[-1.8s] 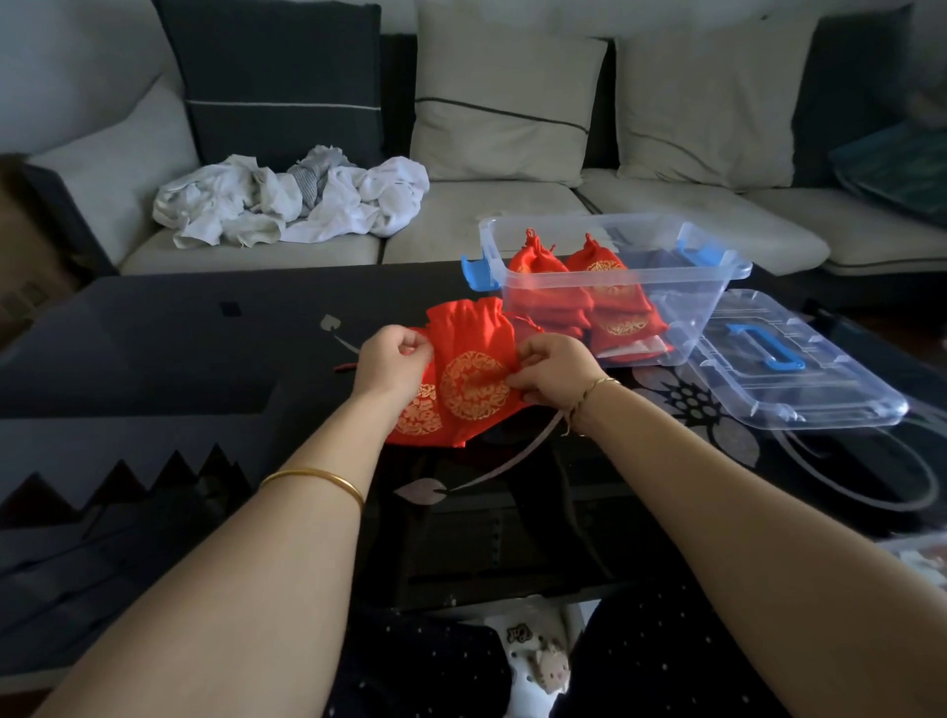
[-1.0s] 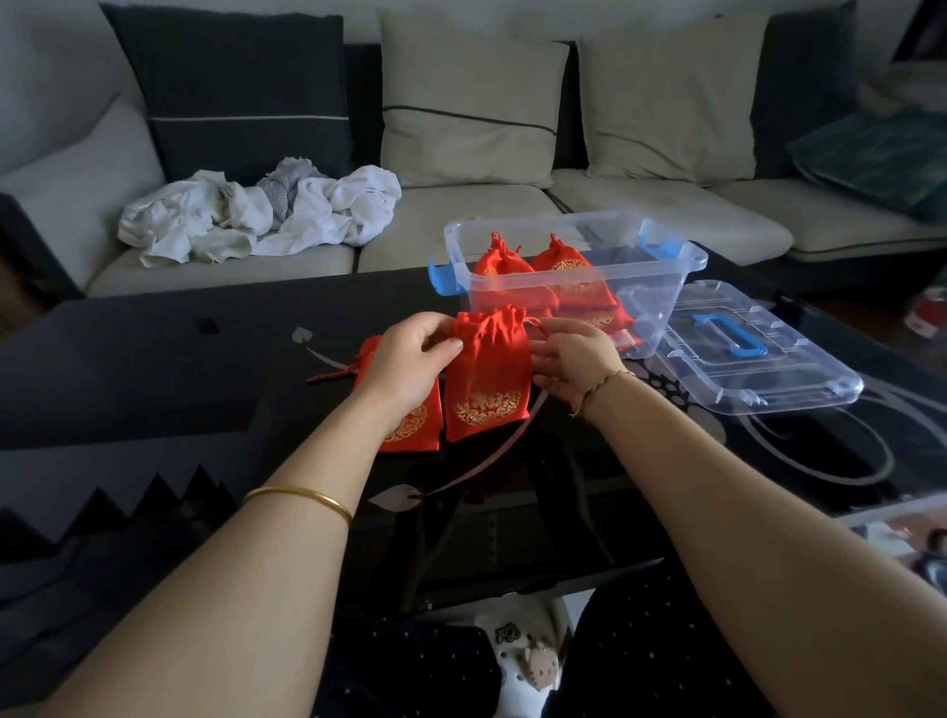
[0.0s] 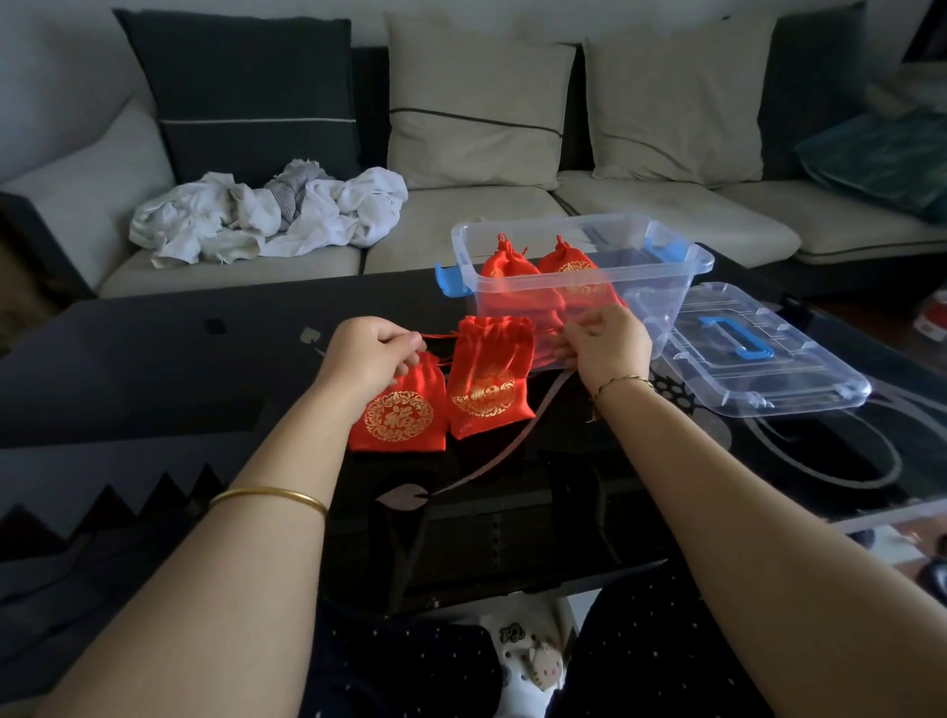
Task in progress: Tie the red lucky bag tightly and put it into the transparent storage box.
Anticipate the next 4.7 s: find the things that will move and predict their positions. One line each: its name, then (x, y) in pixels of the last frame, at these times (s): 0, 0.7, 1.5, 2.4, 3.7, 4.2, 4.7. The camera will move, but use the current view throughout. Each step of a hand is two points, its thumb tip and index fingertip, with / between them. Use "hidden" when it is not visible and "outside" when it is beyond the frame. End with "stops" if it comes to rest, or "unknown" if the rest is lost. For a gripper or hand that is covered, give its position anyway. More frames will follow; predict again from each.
red drawstring lucky bag with gold emblem: (490, 378) (499, 363) (489, 393) (487, 403) (488, 399) (491, 383) (496, 397)
left hand: (412, 331)/(426, 342) (394, 259)/(418, 280) (518, 282)/(521, 289) (502, 301)/(532, 278) (457, 280)/(473, 307) (413, 282)/(419, 303) (523, 318)/(528, 323)
right hand: (572, 323)/(568, 324) (613, 286)/(601, 299) (540, 239)/(514, 279) (519, 288)/(500, 299) (547, 258)/(546, 291) (553, 297)/(550, 312) (533, 243)/(519, 279)

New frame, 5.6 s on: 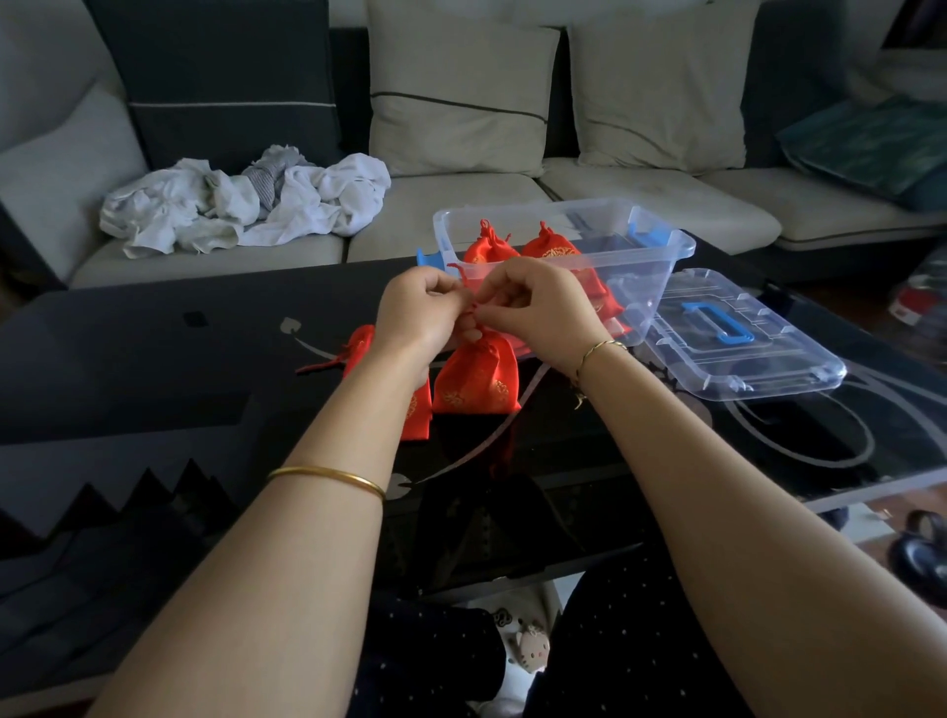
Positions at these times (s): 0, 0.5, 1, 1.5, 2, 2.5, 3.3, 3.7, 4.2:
red drawstring lucky bag with gold emblem: (478, 376) (476, 376) (484, 372) (477, 366) (476, 359) (528, 302) (490, 244) stops
red drawstring lucky bag with gold emblem: (417, 410) (417, 410) (417, 410) (417, 410) (417, 410) (417, 410) (417, 410) (389, 383) (418, 390)
left hand: (468, 291)/(473, 295) (459, 283)/(464, 279) (475, 299)/(476, 288) (449, 289)/(446, 300) (454, 295)/(464, 304) (492, 218)/(502, 224) (392, 240)/(402, 231) (352, 374)/(323, 364) (405, 363)/(410, 359)
right hand: (478, 314)/(480, 296) (477, 304)/(477, 313) (485, 300)/(493, 323) (513, 306)/(518, 312) (487, 332)/(499, 313) (563, 275)/(554, 269) (534, 226)/(524, 234) (420, 395)/(411, 392) (464, 380)/(460, 385)

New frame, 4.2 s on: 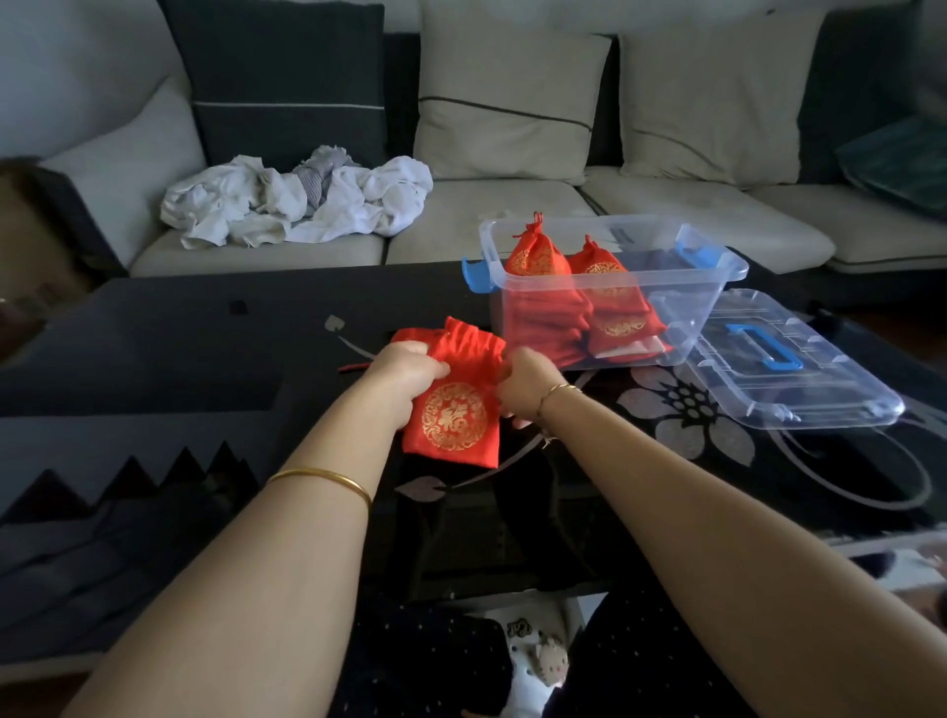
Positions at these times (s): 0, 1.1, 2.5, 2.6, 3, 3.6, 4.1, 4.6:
red drawstring lucky bag with gold emblem: (459, 397) (509, 394) (538, 388) (536, 389) (533, 397) (539, 420) (521, 404) (526, 422)
left hand: (447, 369)/(452, 366) (462, 317)/(480, 325) (423, 266)/(451, 295) (445, 248)/(476, 279) (557, 303)/(561, 301) (559, 302)/(572, 308) (529, 307)/(542, 295) (536, 318)/(560, 290)
right hand: (503, 389)/(497, 394) (574, 339)/(561, 341) (651, 315)/(651, 321) (645, 290)/(635, 306) (565, 243)/(553, 275) (552, 278)/(537, 315) (554, 325)/(563, 343) (554, 324)/(530, 322)

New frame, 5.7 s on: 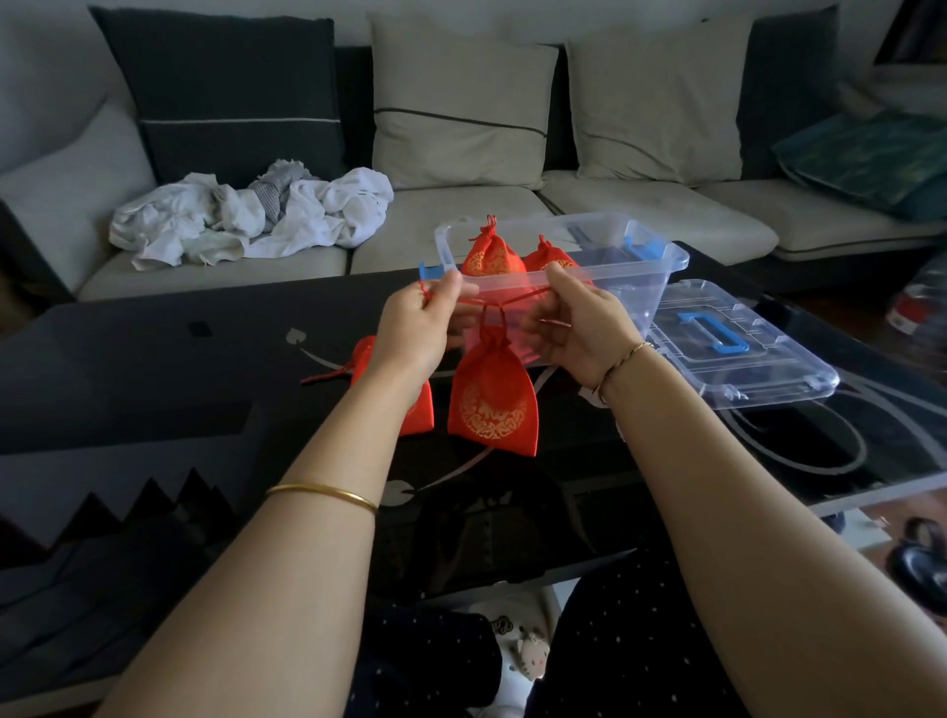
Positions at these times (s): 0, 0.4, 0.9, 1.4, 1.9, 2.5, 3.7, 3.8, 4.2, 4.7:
red drawstring lucky bag with gold emblem: (493, 397) (502, 384) (509, 406) (513, 418) (512, 426) (494, 411) (491, 397) (492, 397) (500, 388) (557, 242)
left hand: (450, 272)/(478, 291) (411, 273)/(450, 322) (500, 303)/(512, 323) (520, 323)/(519, 342) (486, 320)/(490, 322) (455, 311)/(449, 290) (481, 314)/(479, 325) (480, 316)/(480, 328) (462, 298)/(464, 308) (489, 209)/(481, 201)
right hand: (545, 264)/(543, 302) (571, 298)/(567, 312) (581, 278)/(563, 298) (539, 285)/(521, 317) (496, 344)/(497, 332) (505, 330)/(502, 340) (541, 319)/(543, 325) (534, 330)/(536, 335) (502, 354)/(515, 353) (588, 231)/(588, 218)

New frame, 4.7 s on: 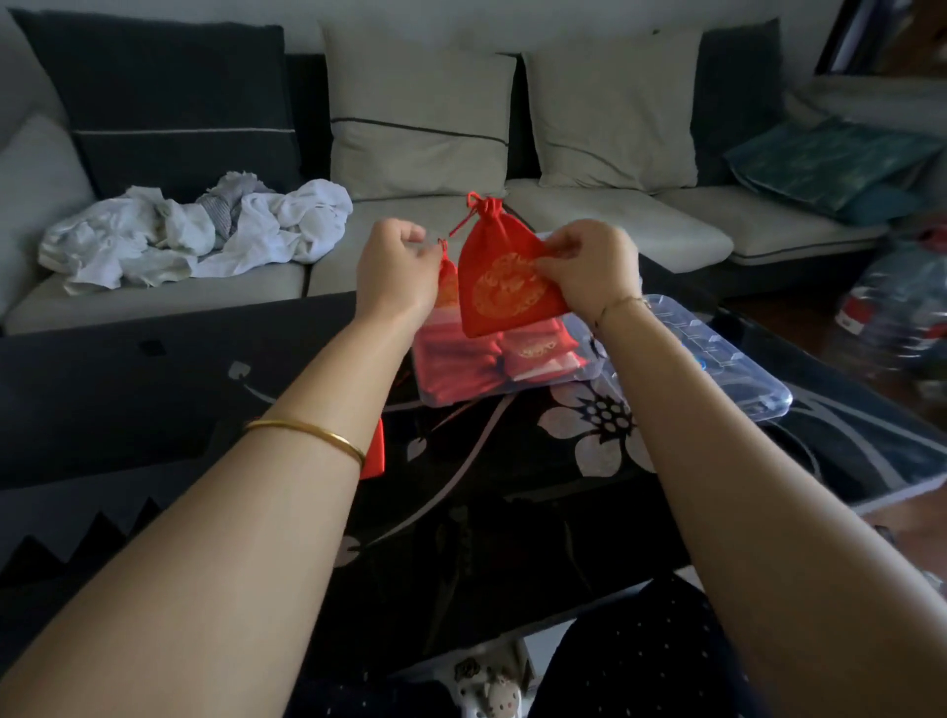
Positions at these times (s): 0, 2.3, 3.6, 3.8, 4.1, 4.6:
red drawstring lucky bag with gold emblem: (505, 274) (500, 285) (471, 322) stops
red drawstring lucky bag with gold emblem: (373, 450) (373, 450) (371, 425) (391, 418) (423, 423) (412, 432)
left hand: (430, 241)/(422, 232) (403, 249)/(416, 239) (336, 429)/(334, 408) (357, 428)/(359, 378) (372, 392)/(389, 379) (337, 367)/(344, 371)
right hand: (536, 261)/(536, 247) (497, 279)/(489, 271) (397, 402)/(403, 393) (423, 393)/(415, 386) (446, 376)/(446, 379) (481, 369)/(472, 375)

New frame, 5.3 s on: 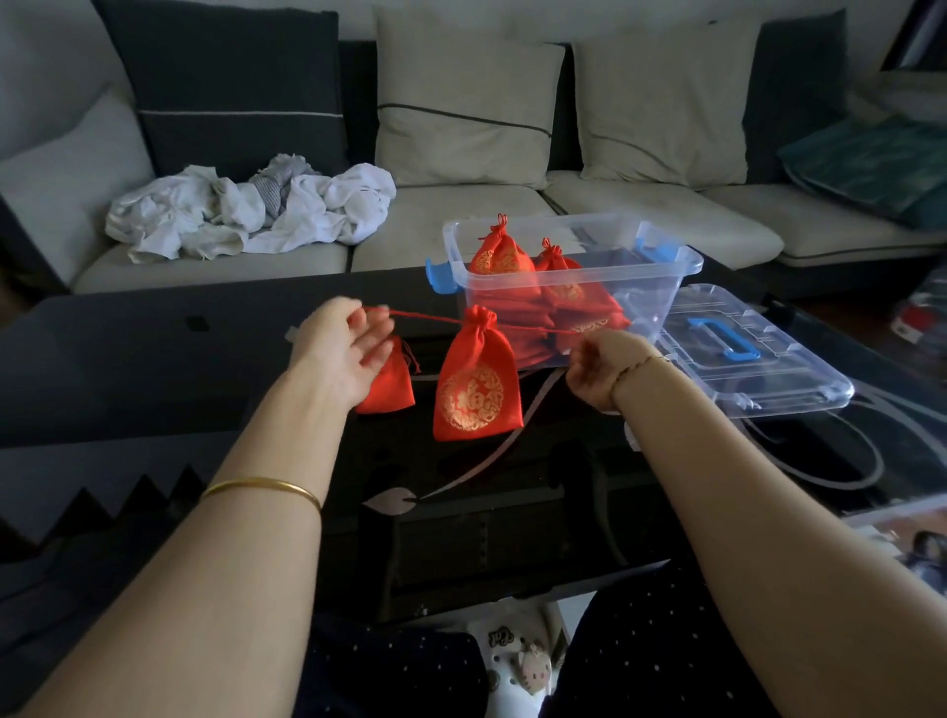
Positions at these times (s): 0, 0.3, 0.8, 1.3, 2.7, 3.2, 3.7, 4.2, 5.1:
red drawstring lucky bag with gold emblem: (478, 382) (460, 381) (473, 396) (478, 383) (457, 400) (482, 415) (473, 404) (469, 407) (482, 390)
left hand: (357, 307)/(360, 316) (467, 274)/(476, 277) (483, 293)/(492, 301) (482, 311)/(496, 298) (437, 277)/(443, 302) (498, 312)/(491, 331) (468, 304)/(469, 314) (444, 296)/(442, 292) (458, 299)/(459, 318)
right hand: (578, 346)/(582, 341) (533, 248)/(524, 274) (494, 283)/(478, 318) (500, 298)/(488, 317) (531, 337)/(526, 351) (508, 277)/(489, 313) (473, 333)/(484, 318) (480, 320)/(480, 335) (513, 316)/(509, 334)

